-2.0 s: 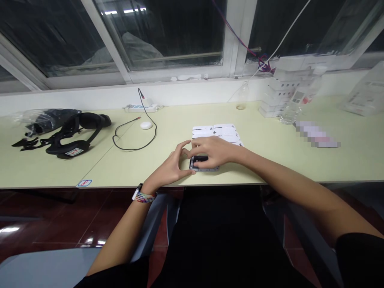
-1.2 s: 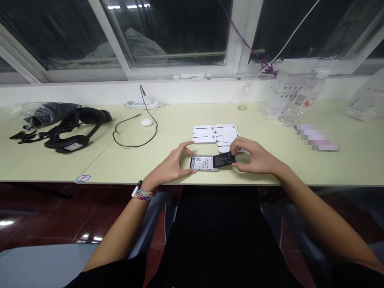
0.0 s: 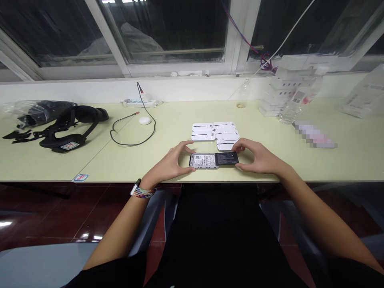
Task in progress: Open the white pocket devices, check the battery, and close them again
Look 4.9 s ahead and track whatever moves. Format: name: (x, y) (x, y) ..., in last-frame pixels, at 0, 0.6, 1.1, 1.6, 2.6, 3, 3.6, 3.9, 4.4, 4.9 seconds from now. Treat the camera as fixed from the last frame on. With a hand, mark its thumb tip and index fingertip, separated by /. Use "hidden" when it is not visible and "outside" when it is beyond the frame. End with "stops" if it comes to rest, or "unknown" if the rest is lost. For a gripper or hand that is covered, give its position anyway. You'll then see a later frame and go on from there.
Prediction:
black battery: (227, 158) (226, 159) (226, 159) (226, 159) (223, 153) (210, 153) (204, 154) (203, 155) (202, 159) (205, 160)
left hand: (194, 168)/(195, 143) (194, 169)/(195, 143) (194, 168)/(196, 144) (194, 168)/(196, 146) (194, 169)/(195, 144) (195, 169)/(196, 144) (195, 169)/(196, 145) (195, 169)/(196, 146) (197, 170)/(196, 145) (197, 169)/(199, 155)
right hand: (237, 164)/(235, 154) (237, 164)/(234, 154) (237, 164)/(235, 154) (237, 164)/(235, 155) (229, 156)/(230, 144) (209, 156)/(208, 142) (199, 159)/(200, 156) (199, 161)/(197, 158) (198, 165)/(196, 164) (221, 157)/(224, 161)

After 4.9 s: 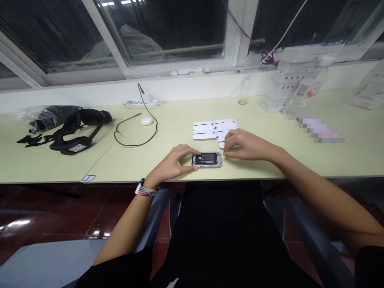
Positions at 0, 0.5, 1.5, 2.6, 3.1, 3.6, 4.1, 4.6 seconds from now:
white back cover: (229, 127) (230, 128) (206, 159) (204, 159) (205, 161) (204, 156) hidden hidden
left hand: (199, 168)/(201, 154) (199, 168)/(203, 157) (198, 169)/(197, 140) (198, 169)/(201, 151) (197, 166)/(203, 154) (195, 159)/(205, 155) (198, 161)/(209, 153) (201, 158)/(200, 143)
right hand: (223, 155)/(226, 158) (227, 131)/(232, 122) (213, 166)/(201, 162) (214, 166)/(199, 162) (214, 168)/(198, 154) (218, 163)/(209, 134) (221, 160)/(205, 155) (215, 157)/(209, 148)

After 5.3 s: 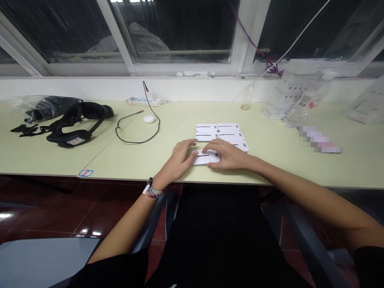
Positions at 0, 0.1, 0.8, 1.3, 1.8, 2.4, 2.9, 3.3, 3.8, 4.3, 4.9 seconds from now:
white pocket device: (206, 158) (206, 145) (207, 122) (207, 123) (207, 127) stops
white pocket device: (207, 137) (207, 137) (207, 137) (207, 137) (207, 145) (208, 147) (208, 147) (207, 148) (206, 154) (206, 156) (208, 158)
left hand: (198, 152)/(199, 142) (194, 148)/(194, 136) (199, 158)/(202, 148) (198, 158)/(200, 149) (198, 157)/(199, 155) (196, 157)/(198, 157) (192, 157)/(198, 157) (196, 157)/(198, 156) (201, 161)/(206, 153) (200, 159)/(203, 151) (197, 159)/(203, 152)
right hand: (210, 163)/(204, 155) (210, 151)/(205, 144) (209, 124)/(207, 121) (209, 125)/(207, 122) (210, 129)/(208, 127) (211, 130)/(208, 127) (209, 130)/(207, 127) (218, 150)/(214, 147) (217, 159)/(210, 157) (216, 158)/(209, 152) (220, 159)/(212, 159)

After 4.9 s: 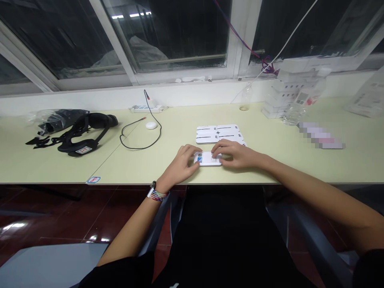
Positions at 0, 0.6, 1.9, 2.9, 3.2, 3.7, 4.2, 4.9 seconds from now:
white back cover: (208, 158) (207, 159) (207, 160) (207, 161) (208, 161) (207, 161) (207, 161) (218, 126)
left hand: (198, 162)/(203, 154) (202, 167)/(205, 152) (201, 169)/(205, 147) (201, 170)/(207, 147) (201, 171)/(206, 149) (202, 170)/(206, 150) (203, 171)/(207, 149) (203, 171)/(202, 140)
right hand: (221, 160)/(212, 160) (223, 161)/(218, 162) (222, 160)/(216, 166) (215, 168)/(207, 156) (217, 168)/(212, 160) (219, 166)/(218, 161) (219, 166)/(217, 158) (225, 126)/(225, 126)

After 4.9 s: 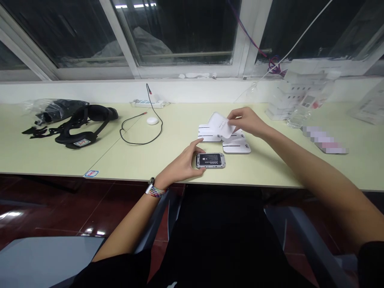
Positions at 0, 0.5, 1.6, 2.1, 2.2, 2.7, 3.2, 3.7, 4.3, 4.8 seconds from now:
white back cover: (221, 126) (234, 134) stops
black battery: (210, 160) (210, 160) (211, 163) (213, 163) (213, 163) (213, 163) (208, 159) (207, 157) (218, 154) (231, 159)
left hand: (203, 170)/(204, 139) (204, 169)/(206, 143) (198, 168)/(198, 139) (197, 167)/(195, 137) (198, 168)/(195, 137) (198, 168)/(196, 140) (199, 169)/(197, 140) stops
right hand: (228, 126)/(228, 126) (240, 137)/(235, 130) (203, 160)/(204, 160) (203, 160)/(204, 158) (203, 159)/(204, 157) (203, 161)/(204, 159) (203, 160)/(201, 160) (201, 166)/(200, 161) (216, 157)/(216, 150) (244, 163)/(242, 155)

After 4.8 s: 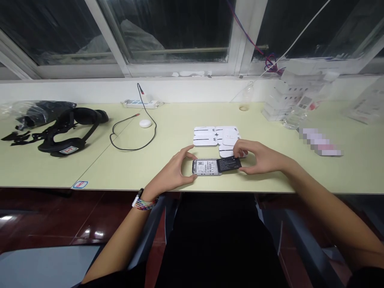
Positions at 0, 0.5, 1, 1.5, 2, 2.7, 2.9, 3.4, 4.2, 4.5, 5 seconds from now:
black battery: (229, 164) (230, 164) (230, 165) (229, 165) (230, 166) (230, 164) (229, 163) (229, 162) (228, 161) (226, 160) (204, 162)
right hand: (241, 168)/(240, 160) (243, 170)/(240, 161) (243, 170)/(238, 161) (243, 172)/(237, 161) (244, 171)/(237, 161) (242, 170)/(236, 160) (242, 169)/(237, 160) (242, 168)/(235, 158) (240, 165)/(235, 154) (234, 164)/(232, 149) (213, 166)/(207, 153)

